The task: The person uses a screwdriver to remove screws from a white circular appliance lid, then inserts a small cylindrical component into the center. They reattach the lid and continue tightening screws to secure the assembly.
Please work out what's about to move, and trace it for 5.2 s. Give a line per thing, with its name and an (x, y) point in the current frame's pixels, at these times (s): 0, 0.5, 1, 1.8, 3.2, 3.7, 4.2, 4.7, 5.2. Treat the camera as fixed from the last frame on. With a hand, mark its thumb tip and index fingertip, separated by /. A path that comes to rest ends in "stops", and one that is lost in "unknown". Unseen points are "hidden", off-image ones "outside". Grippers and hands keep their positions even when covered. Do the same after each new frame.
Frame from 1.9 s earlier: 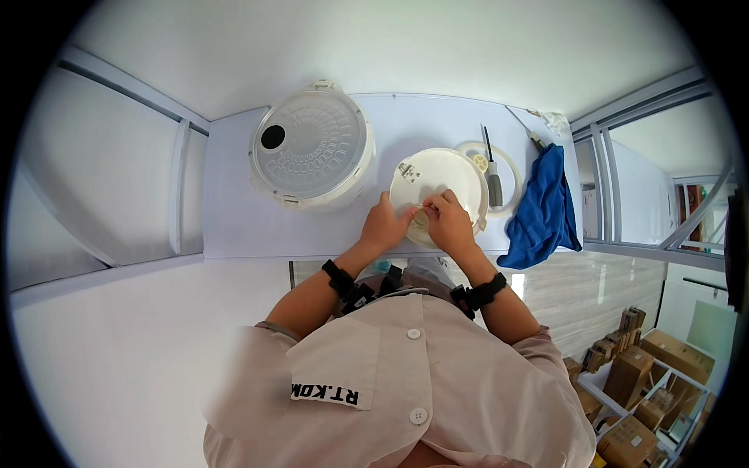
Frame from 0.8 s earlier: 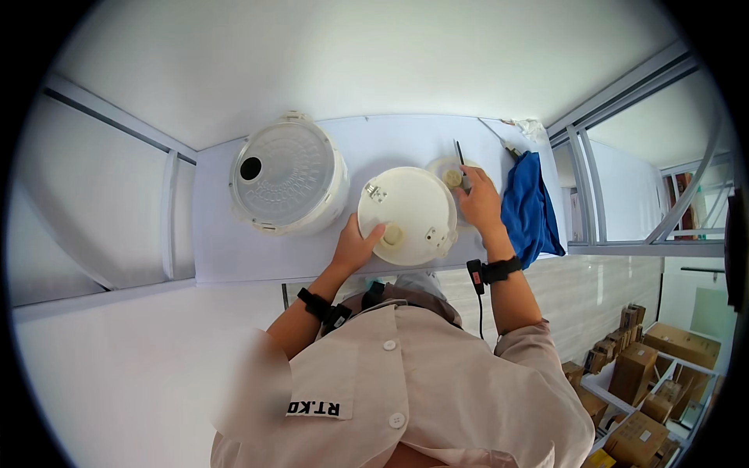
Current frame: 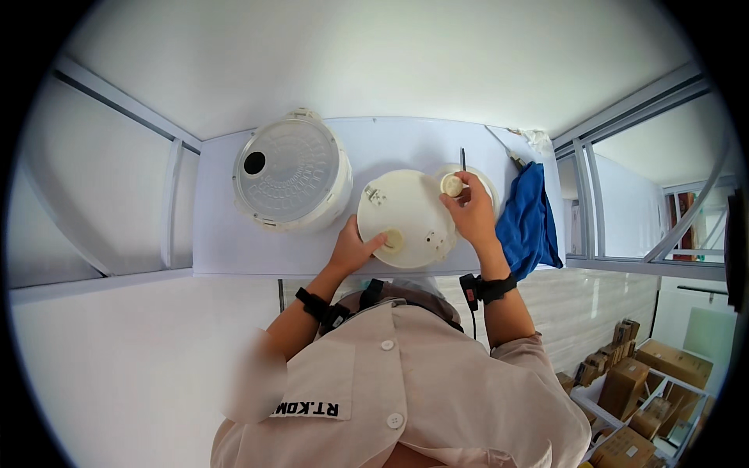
small cream cylindrical valve: (452, 185) (402, 226) (398, 231) (404, 228) (389, 238) (387, 245) (407, 233) (407, 231) (402, 235)
right hand: (442, 198)/(453, 177) (408, 231)/(399, 212) (410, 231)/(396, 217) (404, 242)/(408, 217) (388, 243)/(395, 231) (392, 258)/(386, 237) (425, 235)/(412, 214) (427, 233)/(411, 212) (420, 241)/(408, 216)

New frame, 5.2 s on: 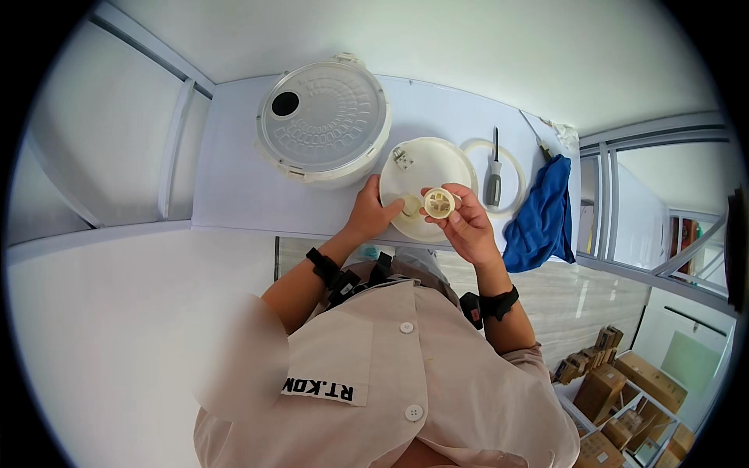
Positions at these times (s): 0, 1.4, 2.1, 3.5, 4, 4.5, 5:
white round cooker lid: (428, 186) (429, 186) (429, 185) (429, 179) (427, 174) (436, 174) (450, 163)
small cream cylindrical valve: (439, 204) (416, 208) (413, 209) (411, 206) (415, 202) (424, 206) (439, 198)
left hand: (401, 201)/(392, 180) (401, 201)/(393, 180) (400, 202)/(393, 181) (402, 202)/(390, 183) (405, 205)/(393, 182) (416, 213)/(411, 177) (431, 232)/(443, 182)
right hand: (453, 213)/(442, 185) (413, 222)/(419, 200) (405, 221)/(418, 206) (408, 218)/(416, 200) (415, 216)/(417, 193) (423, 219)/(426, 194) (436, 214)/(444, 184)

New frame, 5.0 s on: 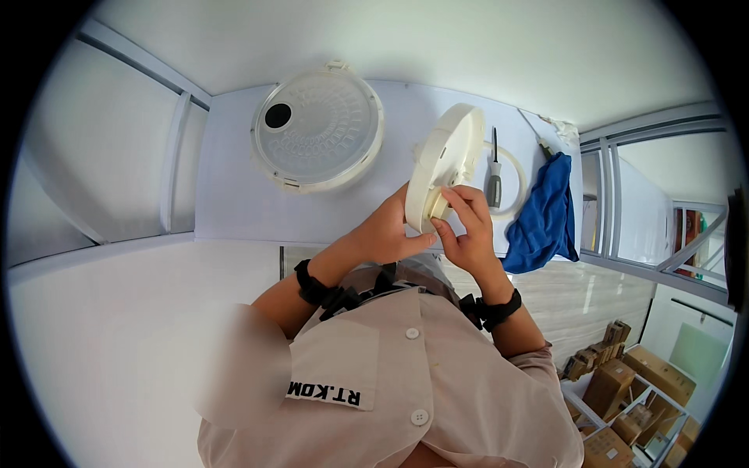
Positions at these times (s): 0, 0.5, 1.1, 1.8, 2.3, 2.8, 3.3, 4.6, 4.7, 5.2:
white round cooker lid: (447, 167) (453, 164) (454, 157) (456, 160) (446, 158) (427, 179) (450, 214) (458, 185) (454, 184) (390, 171)
small cream cylindrical valve: (438, 204) (444, 206) (442, 205) (444, 204) (435, 198) (407, 209) hidden hidden hidden hidden
left hand: (431, 238)/(442, 187) (432, 248)/(448, 183) (429, 247)/(453, 203) (429, 245)/(451, 201) (421, 235)/(437, 184) (387, 238)/(406, 180) (394, 244)/(435, 212) (393, 208)/(373, 152) (405, 213)/(364, 151) (376, 268)/(283, 130)
right hand: (435, 219)/(442, 189) (440, 224)/(451, 189) (441, 226)/(447, 188) (436, 221)/(452, 193) (427, 215)/(443, 183) (491, 195)/(494, 186) (537, 209)/(494, 174) (506, 191)/(511, 151) (504, 188)/(512, 146) (442, 240)/(474, 120)

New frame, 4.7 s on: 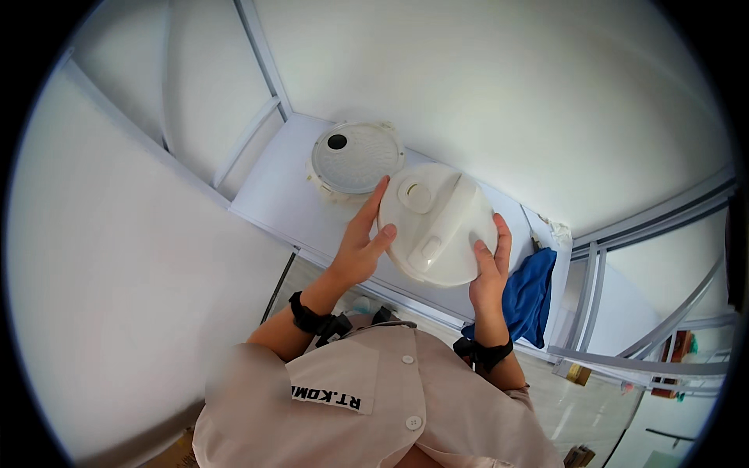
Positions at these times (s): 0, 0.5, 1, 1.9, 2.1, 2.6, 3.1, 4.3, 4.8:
white round cooker lid: (438, 225) (395, 195) (362, 180) (362, 157) (362, 156) (361, 157) (362, 159) (359, 165) (366, 187)
white rice cooker body: (355, 160) (355, 160) (355, 160) (355, 160) (355, 160) (355, 160) (355, 160) (329, 205) (358, 236)
left hand: (394, 225)/(384, 180) (361, 255)/(340, 145) (318, 234)/(319, 139) (329, 196)/(331, 128) (330, 195)/(333, 127) (325, 162)/(330, 129) (324, 152)/(330, 135) (329, 161)/(330, 144) (343, 159)/(359, 149)
right hand: (477, 242)/(494, 215) (416, 257)/(464, 183) (361, 253)/(432, 184) (348, 211)/(408, 159) (350, 208)/(406, 157) (350, 209)/(398, 160) (349, 211)/(396, 159) (338, 220)/(389, 173) (405, 207)/(444, 200)

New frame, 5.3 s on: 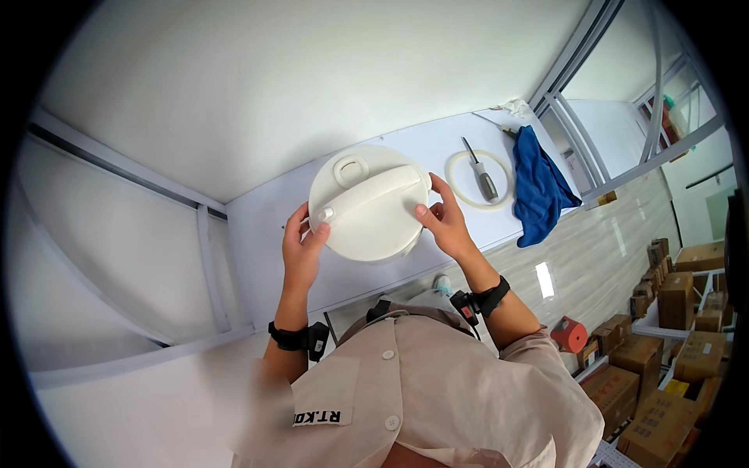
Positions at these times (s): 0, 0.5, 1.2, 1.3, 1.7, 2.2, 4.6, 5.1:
white round cooker lid: (370, 202) (352, 192) (351, 191) (350, 192) (363, 205) (368, 208) (386, 211) (395, 191)
white rice cooker body: (398, 250) (371, 244) (370, 246) (371, 247) (387, 259) (397, 259) (406, 266) (405, 250)
gray-handled screwdriver: (480, 171) (480, 171) (480, 171) (480, 171) (480, 171) (477, 167) (475, 199) (481, 202)
left hand: (320, 220)/(310, 202) (298, 188)/(285, 178) (300, 198)/(314, 185) (299, 200)/(314, 190) (320, 223)/(317, 205) (327, 227)/(319, 211) (351, 224)/(343, 204) (339, 188)/(355, 178)
right hand: (413, 208)/(430, 177) (405, 233)/(419, 196) (405, 179)/(404, 170) (402, 180)/(400, 170) (430, 181)/(423, 175) (474, 185)/(487, 171) (465, 194)/(453, 202) (467, 199)/(461, 199)

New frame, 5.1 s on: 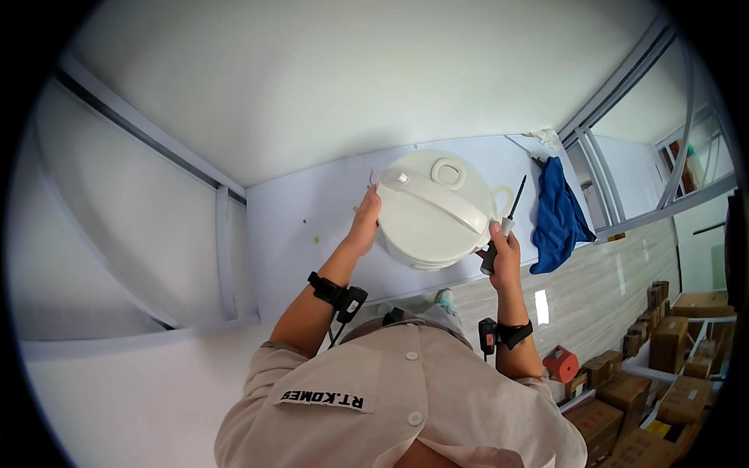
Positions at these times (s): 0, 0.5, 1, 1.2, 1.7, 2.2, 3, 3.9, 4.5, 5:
white round cooker lid: (434, 205) (431, 196) (431, 196) (431, 196) (431, 196) (431, 196) (444, 194) (437, 195) stops
white rice cooker body: (431, 263) (459, 235) stops
gray-handled screwdriver: (506, 226) (522, 231) (506, 234) (502, 225) (510, 228) (532, 243) (516, 244) (503, 230) (509, 225) (507, 221)
cream sealing ring: (501, 206) (499, 228) (498, 233) (496, 223) (498, 224) (496, 230) (485, 227) (491, 219) (493, 212) (492, 205)
small translucent plastic piece: hidden hidden (371, 184) (362, 191) (359, 190) (470, 258) (475, 239) (453, 235) (456, 231) (454, 228)
left hand: (372, 192)/(385, 184) (376, 199)/(365, 174) (365, 192)/(365, 176) (356, 196)/(358, 182) (353, 208)/(347, 192) (451, 270)/(459, 249) (467, 238)/(478, 217) (457, 238)/(473, 210) stops
right hand: (494, 222)/(486, 220) (487, 230)/(502, 230) (464, 246)/(494, 225) (460, 237)/(491, 218) (473, 232)/(495, 221) (484, 255)/(495, 232) (482, 241)/(481, 240) (457, 230)/(457, 227) (459, 232)/(462, 230) (460, 228)/(458, 220)

